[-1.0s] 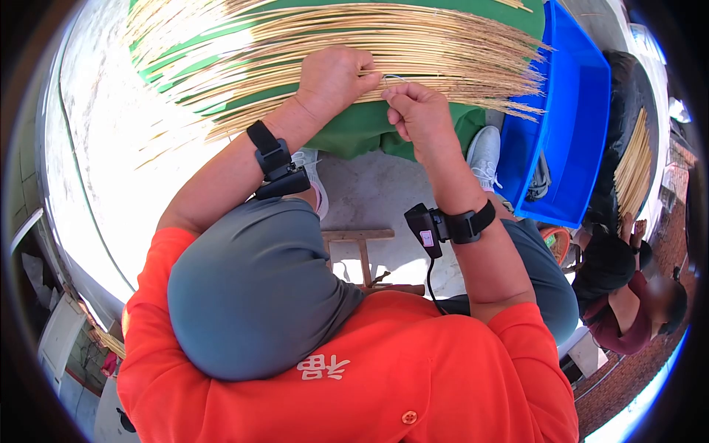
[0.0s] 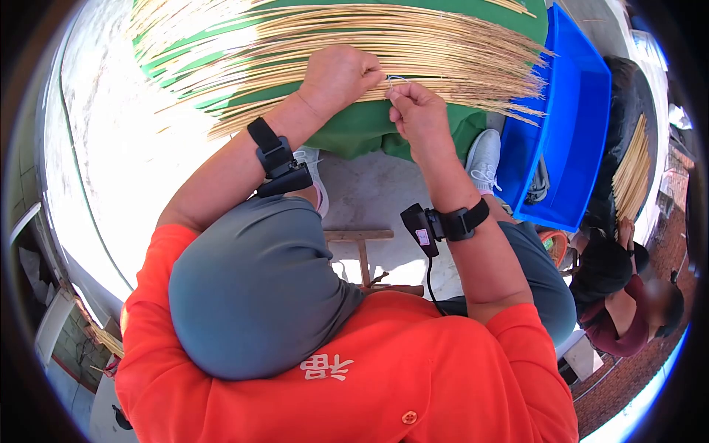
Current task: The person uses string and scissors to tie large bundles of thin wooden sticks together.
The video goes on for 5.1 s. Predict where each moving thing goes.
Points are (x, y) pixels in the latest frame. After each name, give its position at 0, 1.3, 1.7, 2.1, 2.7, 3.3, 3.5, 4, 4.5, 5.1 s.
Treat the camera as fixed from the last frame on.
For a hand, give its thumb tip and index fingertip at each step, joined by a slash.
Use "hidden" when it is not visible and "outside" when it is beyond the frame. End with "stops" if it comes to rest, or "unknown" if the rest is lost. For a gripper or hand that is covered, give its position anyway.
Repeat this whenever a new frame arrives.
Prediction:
thin white string: (392, 80) (407, 83) (408, 88) (399, 102) (470, 71) (533, 61) (517, 65) (452, 76) (406, 82) (392, 82)
left hand: (381, 71)/(369, 73) (377, 76)/(373, 72) (378, 76)/(373, 74) (378, 85)/(375, 82) (370, 79)/(367, 79) (369, 69)/(366, 66) (369, 71)/(366, 65) (368, 66)/(369, 64) (376, 68)/(377, 59) (384, 70)/(374, 66)
right hand: (388, 90)/(387, 95) (407, 56)/(412, 59) (388, 67)/(392, 68) (405, 25)/(405, 34) (555, 42)/(548, 37) (558, 52)/(554, 51) (541, 56)/(535, 55) (465, 61)/(458, 66) (403, 92)/(401, 94) (392, 96)/(391, 95)

